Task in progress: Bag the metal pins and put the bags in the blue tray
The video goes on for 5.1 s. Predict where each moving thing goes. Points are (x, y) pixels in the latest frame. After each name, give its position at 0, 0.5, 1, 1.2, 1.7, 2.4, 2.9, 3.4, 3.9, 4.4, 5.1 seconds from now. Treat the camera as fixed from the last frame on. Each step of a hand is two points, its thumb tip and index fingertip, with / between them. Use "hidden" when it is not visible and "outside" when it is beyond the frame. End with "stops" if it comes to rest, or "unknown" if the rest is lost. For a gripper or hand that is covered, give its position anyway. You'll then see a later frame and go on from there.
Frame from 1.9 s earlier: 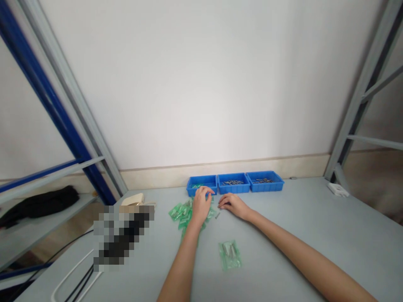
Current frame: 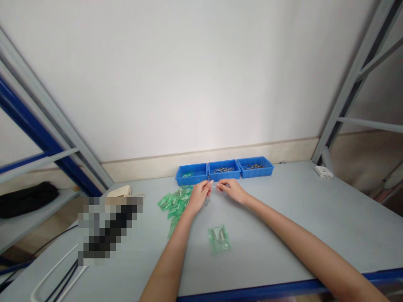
green bag of pins: (219, 239) (219, 239) (219, 239) (219, 239) (219, 239) (219, 239) (219, 239) (225, 198) (226, 191) (226, 187) (210, 177)
small metal pin: (207, 202) (210, 202) (220, 198) (221, 193) (223, 188) (217, 183) hidden hidden hidden hidden hidden
left hand: (212, 181)/(211, 191) (209, 205)/(207, 202) (218, 196)/(219, 199) (220, 192)/(220, 195) (221, 189)/(222, 192) (215, 183)/(216, 191) (198, 175)/(203, 183) (214, 182)/(218, 191) (219, 189)/(221, 186) (221, 187)/(221, 191) (207, 178)/(207, 180)
right hand: (217, 183)/(218, 190) (225, 180)/(221, 177) (222, 195)/(222, 198) (224, 189)/(224, 194) (225, 188)/(225, 191) (222, 181)/(224, 189) (213, 217)/(212, 208) (224, 198)/(228, 192) (228, 189)/(224, 188) (227, 187)/(226, 186) (212, 174)/(214, 179)

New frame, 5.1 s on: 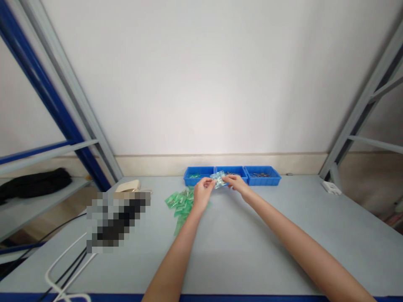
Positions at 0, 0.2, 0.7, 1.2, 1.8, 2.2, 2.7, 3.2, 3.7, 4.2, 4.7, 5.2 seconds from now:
green bag of pins: (219, 180) (205, 169) hidden hidden hidden hidden hidden hidden hidden hidden hidden hidden
green bag of pins: hidden hidden hidden hidden (213, 187) (233, 190) (231, 191) (231, 191) (225, 184) (203, 173) hidden hidden
left hand: (215, 180)/(215, 182) (196, 178)/(197, 176) (195, 188)/(192, 185) (194, 189)/(192, 188) (205, 178)/(207, 181) (233, 196)/(233, 200) (228, 193)/(228, 189) (229, 193)/(228, 189) (225, 188)/(222, 188) (189, 181)/(190, 180) (197, 192)/(192, 189) (190, 179)/(193, 183)
right hand: (221, 177)/(222, 182) (209, 167)/(210, 169) (207, 170)/(208, 168) (200, 176)/(201, 177) (216, 184)/(214, 186) (234, 190)/(233, 187) (235, 192)/(234, 190) (234, 193)/(231, 192) (228, 186)/(226, 192) (206, 174)/(206, 173) (205, 170)/(203, 169) (200, 193)/(197, 194)

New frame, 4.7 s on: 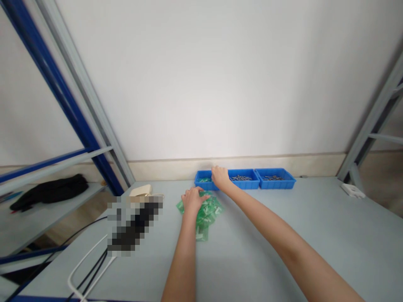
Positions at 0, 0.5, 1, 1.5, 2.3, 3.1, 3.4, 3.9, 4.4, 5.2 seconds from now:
green bag of pins: hidden hidden (241, 193) (238, 191) (238, 191) (205, 178) hidden hidden hidden hidden
green bag of pins: hidden hidden hidden hidden hidden hidden hidden (206, 188) (240, 191) (242, 196)
left hand: (208, 196)/(204, 192) (201, 182)/(204, 186) (242, 195)/(242, 199) (234, 191)/(232, 189) (237, 194)/(235, 191) (188, 184)/(189, 182) (187, 184)/(189, 182) (195, 180)/(197, 180) (239, 193)/(238, 192) (238, 193)/(239, 192)
right hand: (215, 173)/(213, 173) (211, 196)/(209, 197) (244, 189)/(242, 191) (243, 198)/(240, 190) (243, 192)/(242, 190) (208, 177)/(208, 174) (205, 179)/(202, 175) (214, 190)/(212, 192) (246, 194)/(243, 191) (247, 194)/(245, 195)

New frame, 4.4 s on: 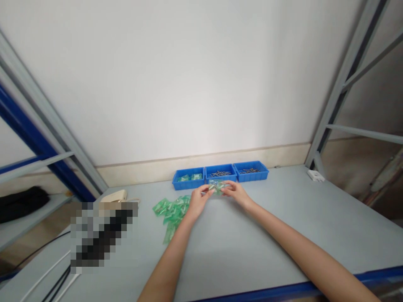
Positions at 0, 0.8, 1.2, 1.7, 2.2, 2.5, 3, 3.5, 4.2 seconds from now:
green bag of pins: (217, 188) (218, 193) (217, 186) (197, 175) (193, 178) hidden hidden hidden hidden
green bag of pins: hidden hidden hidden hidden hidden hidden (189, 199) (212, 188) (214, 187)
left hand: (215, 191)/(215, 189) (214, 191)/(215, 190) (213, 189)/(211, 188) (191, 179)/(186, 175) (171, 184)/(171, 182) (168, 185)/(170, 183) (177, 182)/(179, 182) (212, 192)/(213, 188) (211, 189)/(210, 189)
right hand: (221, 191)/(220, 187) (223, 190)/(221, 191) (220, 188)/(220, 189) (198, 174)/(202, 178) (198, 174)/(198, 172) (184, 201)/(180, 194) (193, 197)/(194, 199) (216, 190)/(217, 189) (217, 188)/(217, 190)

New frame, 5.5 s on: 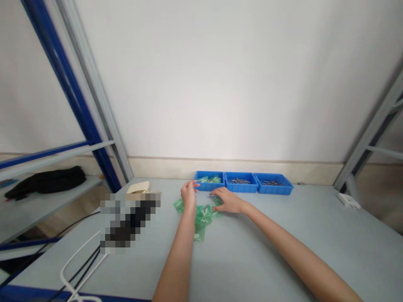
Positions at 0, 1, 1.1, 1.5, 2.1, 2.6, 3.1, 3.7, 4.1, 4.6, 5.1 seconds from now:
green bag of pins: (216, 201) (241, 193) (241, 194) (242, 192) (226, 185) (214, 177) hidden hidden hidden hidden hidden
green bag of pins: hidden hidden hidden hidden (222, 208) (222, 208) (220, 209) (243, 195) (242, 195) (240, 194) (218, 177)
left hand: (192, 181)/(196, 181) (240, 197)/(240, 197) (237, 195)/(239, 195) (239, 194)/(237, 193) (223, 184)/(221, 182) (196, 181)/(198, 180) (199, 181)/(201, 181) (243, 201)/(241, 199) (234, 195)/(236, 194) (234, 193)/(236, 193) (211, 178)/(210, 178)
right hand: (213, 203)/(211, 194) (245, 195)/(243, 189) (244, 197)/(244, 194) (245, 195)/(243, 191) (230, 180)/(229, 186) (218, 174)/(217, 175) (220, 200)/(221, 195) (244, 191)/(240, 191) (244, 194)/(240, 192) (245, 193)/(243, 192) (221, 177)/(222, 177)

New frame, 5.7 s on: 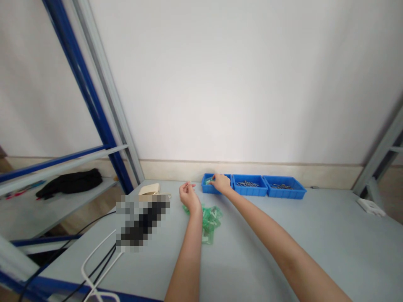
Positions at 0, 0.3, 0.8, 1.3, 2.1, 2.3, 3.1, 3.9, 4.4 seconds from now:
green bag of pins: hidden hidden (236, 217) (259, 208) (252, 223) (246, 212) (251, 198) (225, 178) (220, 180)
left hand: (189, 183)/(189, 184) (189, 184)/(189, 184) (203, 182)/(203, 184) (259, 206)/(256, 211) (256, 224)/(253, 212) (246, 208)/(244, 204) (249, 197)/(246, 198) (218, 181)/(217, 180) (191, 185)/(192, 184)
right hand: (211, 182)/(212, 179) (208, 200)/(209, 198) (235, 221)/(233, 213) (256, 206)/(250, 196) (256, 202)/(254, 207) (250, 209)/(246, 203) (255, 198)/(251, 200) (229, 178)/(230, 177) (225, 182)/(226, 176)

